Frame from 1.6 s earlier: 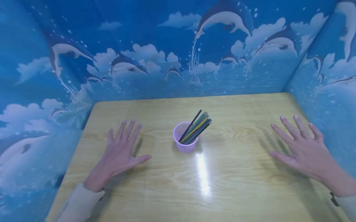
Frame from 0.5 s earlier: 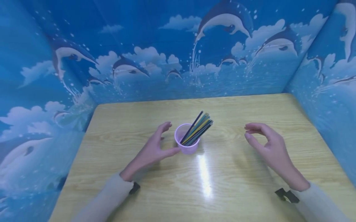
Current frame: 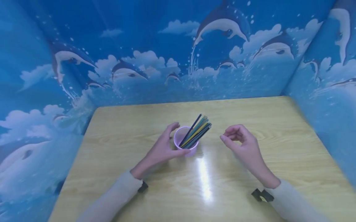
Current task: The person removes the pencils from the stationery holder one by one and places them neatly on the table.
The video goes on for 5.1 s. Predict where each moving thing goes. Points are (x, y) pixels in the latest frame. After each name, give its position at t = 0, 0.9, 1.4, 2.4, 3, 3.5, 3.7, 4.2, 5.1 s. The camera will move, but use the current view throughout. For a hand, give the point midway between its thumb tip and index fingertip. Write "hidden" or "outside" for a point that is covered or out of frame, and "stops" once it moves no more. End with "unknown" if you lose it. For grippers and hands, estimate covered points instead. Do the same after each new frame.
black striped pencil: hidden (199, 134) (205, 130) (216, 126) (221, 134) (220, 138) (220, 140) stops
left hand: (183, 137) (190, 139) stops
right hand: (224, 135) (206, 131) (215, 126) (237, 107) (226, 113) (222, 118) (221, 120) (220, 124) (218, 125)

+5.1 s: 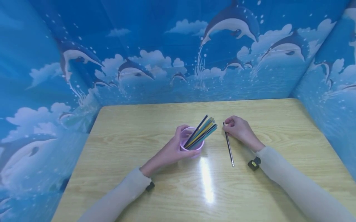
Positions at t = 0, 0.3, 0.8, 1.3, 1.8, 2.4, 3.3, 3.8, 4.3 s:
teal pencil: hidden hidden hidden hidden (203, 138) (209, 136) (224, 127) (236, 130) (242, 135)
right hand: (224, 126) (225, 124) (229, 118) (217, 131) (213, 131) (221, 128) (242, 115) (251, 110) (243, 111)

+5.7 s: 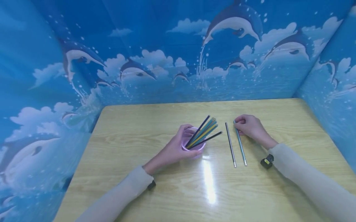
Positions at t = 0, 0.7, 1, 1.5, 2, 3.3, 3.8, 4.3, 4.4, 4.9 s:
black pencil: (206, 140) (206, 140) (206, 140) (206, 140) (206, 140) (205, 140) (209, 140) (216, 136) (219, 134) (229, 129)
right hand: (235, 124) (234, 124) (233, 124) (234, 123) (235, 120) (217, 136) (221, 134) (230, 129) (232, 128) (245, 120)

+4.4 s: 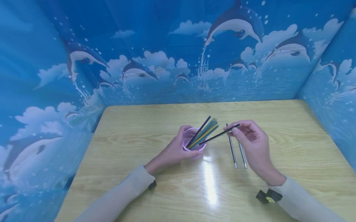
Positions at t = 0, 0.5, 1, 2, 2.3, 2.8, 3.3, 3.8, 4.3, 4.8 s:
black pencil: (220, 134) (230, 130) (240, 135) (252, 139) (252, 141) (251, 143) (248, 144) stops
right hand: (233, 128) (245, 120) (250, 117) (250, 115) (249, 118) (245, 123) (242, 125) (243, 125) (246, 121) (247, 117)

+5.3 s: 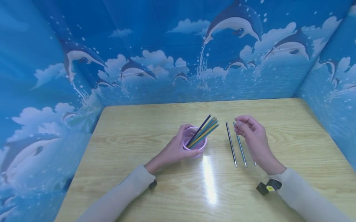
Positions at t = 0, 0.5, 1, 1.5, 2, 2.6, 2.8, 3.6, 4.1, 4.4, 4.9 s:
teal pencil: hidden (205, 137) (204, 137) (206, 137) (214, 133) (225, 128) (232, 125) (251, 137) (255, 139) (257, 138) (260, 142)
right hand: (235, 121) (220, 128) (215, 131) (217, 131) (227, 126) (239, 118) (247, 115) (254, 111) (252, 115) (254, 115) (252, 120)

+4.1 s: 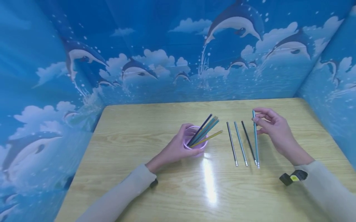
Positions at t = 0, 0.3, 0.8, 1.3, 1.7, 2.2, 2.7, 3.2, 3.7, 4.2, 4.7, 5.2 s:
yellow pencil: (207, 139) (207, 139) (207, 139) (207, 139) (207, 139) (207, 139) (207, 139) (207, 139) (207, 138) (208, 138) (213, 135) (226, 130)
right hand: (253, 115) (255, 115) (253, 120) (250, 123) (249, 123) (251, 120) (244, 122) (227, 132) (218, 134) (219, 133) (226, 129) (242, 122)

